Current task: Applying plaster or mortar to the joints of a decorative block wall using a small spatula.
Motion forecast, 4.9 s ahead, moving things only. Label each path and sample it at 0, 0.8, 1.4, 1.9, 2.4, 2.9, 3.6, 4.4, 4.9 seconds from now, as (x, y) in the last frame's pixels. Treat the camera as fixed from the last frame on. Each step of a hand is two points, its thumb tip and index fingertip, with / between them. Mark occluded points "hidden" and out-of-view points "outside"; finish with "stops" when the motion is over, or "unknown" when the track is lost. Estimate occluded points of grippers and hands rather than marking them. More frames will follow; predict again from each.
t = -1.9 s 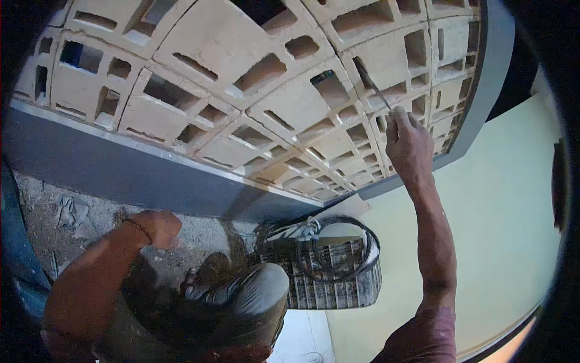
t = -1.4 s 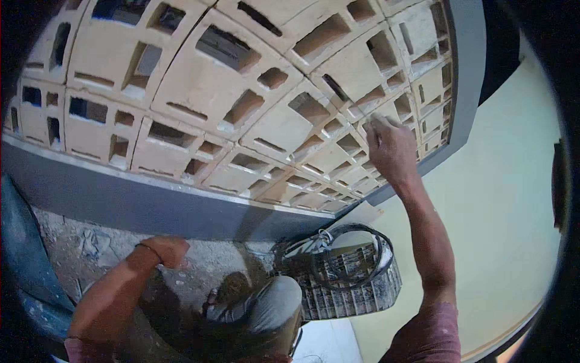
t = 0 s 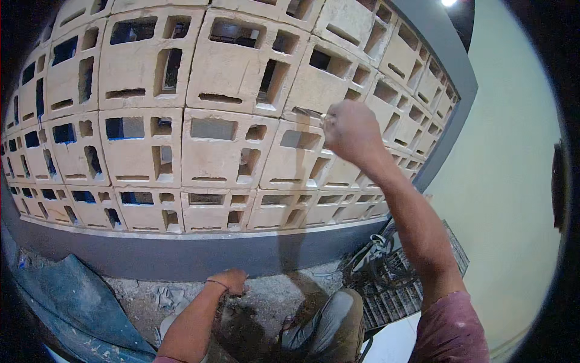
metal putty knife with green and white handle: (319, 116) (308, 116) (322, 123) (321, 123) (318, 120) (308, 134) (331, 169) (296, 186) (293, 160)
left hand: (246, 292)/(238, 284) (247, 289)/(238, 282) (236, 286)/(229, 278) (230, 288)/(222, 279) (226, 283)/(219, 271) (226, 281)/(219, 272) (233, 294)/(223, 285) (239, 290)/(239, 289) (240, 283)/(242, 282)
right hand: (330, 125)/(335, 128) (325, 127)/(330, 128) (325, 128)/(330, 129) (329, 131)/(334, 129) (331, 127)/(338, 129) (306, 149)/(308, 145) (335, 183)/(338, 178) (302, 197)/(302, 199) (296, 172)/(299, 175)

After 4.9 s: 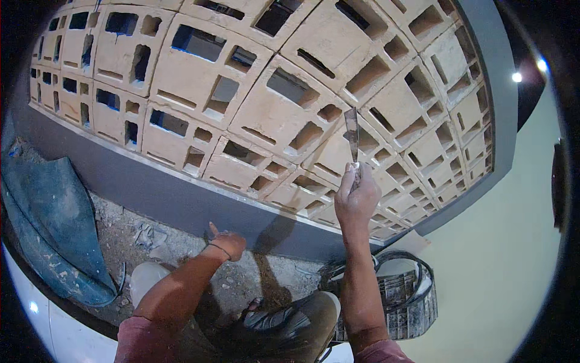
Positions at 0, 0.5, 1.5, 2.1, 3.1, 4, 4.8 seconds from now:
metal putty knife with green and white handle: (354, 156) (348, 154) (335, 160) (346, 151) (353, 141) (338, 164) (302, 150)
left hand: (233, 251)/(235, 250) (231, 254)/(233, 252) (231, 257)/(227, 246) (229, 256)/(226, 248) (243, 249)/(239, 239) (235, 252)/(232, 240) (217, 246)/(219, 228)
right hand: (353, 168)/(354, 172) (343, 165)/(345, 171) (330, 173)/(329, 180) (347, 153)/(343, 161) (358, 148)/(352, 161) (338, 169)/(331, 176) (296, 157)/(297, 159)

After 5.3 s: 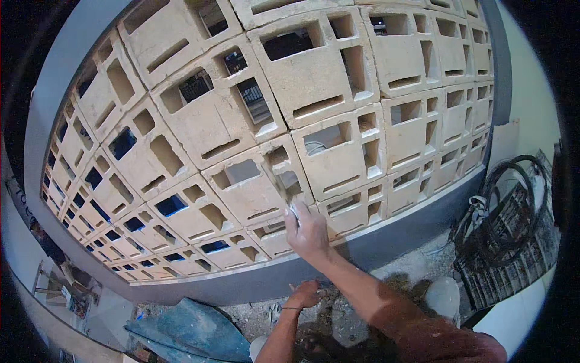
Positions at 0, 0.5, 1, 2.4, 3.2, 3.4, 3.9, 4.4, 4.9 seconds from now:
metal putty knife with green and white handle: (286, 200) (309, 183) (328, 154) (303, 160) (287, 186) (284, 185) (278, 195) (326, 288) (255, 215)
left hand: (326, 293)/(319, 286) (330, 291)/(324, 280) (330, 287)/(327, 282) (332, 288)/(327, 282) (332, 284)/(331, 278) (333, 286)/(333, 280) (326, 283)/(325, 279) (327, 281)/(342, 279) (262, 212)/(275, 207)
right hand: (288, 207)/(292, 207) (312, 193)/(315, 192) (346, 158)/(344, 150) (326, 158)/(319, 152) (300, 197)/(304, 196) (289, 197)/(298, 195) (281, 202)/(296, 203) (331, 305)/(330, 295) (380, 285)/(378, 283)

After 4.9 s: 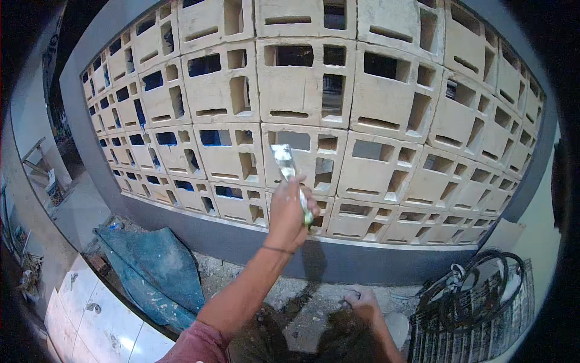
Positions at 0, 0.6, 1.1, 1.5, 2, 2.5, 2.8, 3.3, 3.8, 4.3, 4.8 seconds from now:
metal putty knife with green and white handle: (292, 179) (305, 155) (308, 150) (309, 147) (300, 166) (298, 167) (269, 164) (303, 148) (308, 218) (324, 283) (347, 277)
left hand: (299, 179)/(310, 181) (307, 150)/(313, 152) (308, 141)/(308, 142) (311, 145)/(313, 145) (308, 168)/(311, 172) (298, 171)/(300, 174) (270, 162)/(272, 165) (306, 148)/(303, 150) (318, 220)/(326, 225) (324, 285)/(320, 279) (295, 154)/(257, 130)
right hand: (350, 295)/(348, 293) (342, 304)/(345, 299) (333, 304)/(340, 302) (321, 309)/(326, 305) (315, 312)/(320, 311) (323, 314)/(329, 311) (319, 314)/(326, 310) (319, 315)/(328, 308) (336, 298)/(338, 291) (328, 295)/(330, 293) (341, 287)/(340, 294)

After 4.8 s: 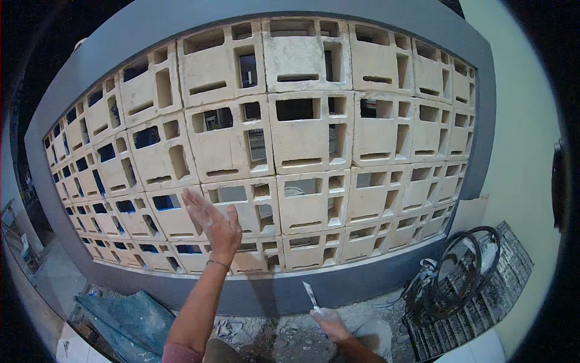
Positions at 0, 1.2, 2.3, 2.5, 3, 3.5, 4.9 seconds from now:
metal putty knife with green and white handle: (314, 302) (286, 229) (276, 247) (262, 245) (265, 245) (270, 242) (271, 223)
left hand: (231, 206)/(193, 192) (295, 330)/(294, 322) (290, 328)/(289, 314) (291, 331)/(289, 320) (283, 331)/(281, 316) (287, 332)/(284, 320) (292, 329)/(288, 317)
right hand: (312, 313)/(314, 318) (288, 239)/(293, 239) (278, 254)/(283, 257) (258, 252)/(261, 257) (264, 251)/(268, 255) (265, 251)/(263, 260) (275, 226)/(274, 229)

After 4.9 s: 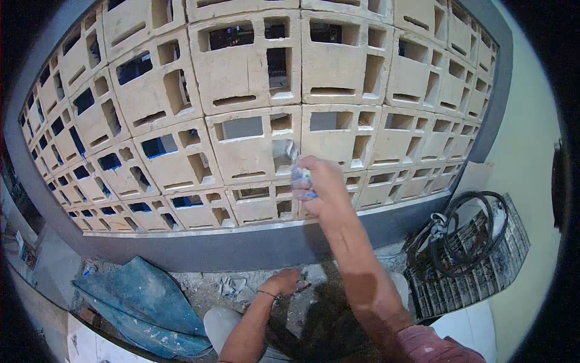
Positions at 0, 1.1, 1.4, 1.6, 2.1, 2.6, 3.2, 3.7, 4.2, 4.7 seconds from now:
metal putty knife with green and white handle: (295, 162) (304, 179) (332, 217) (346, 213) (333, 214) (319, 201) (369, 207) (363, 196) (349, 196) (363, 211)
right hand: (301, 165)/(299, 169) (301, 190)/(300, 196) (332, 226)/(331, 229) (347, 221)/(343, 228) (331, 214)/(324, 225) (322, 204)/(322, 209) (373, 214)/(373, 219) (365, 202)/(366, 209) (346, 212)/(349, 212) (367, 214)/(361, 217)

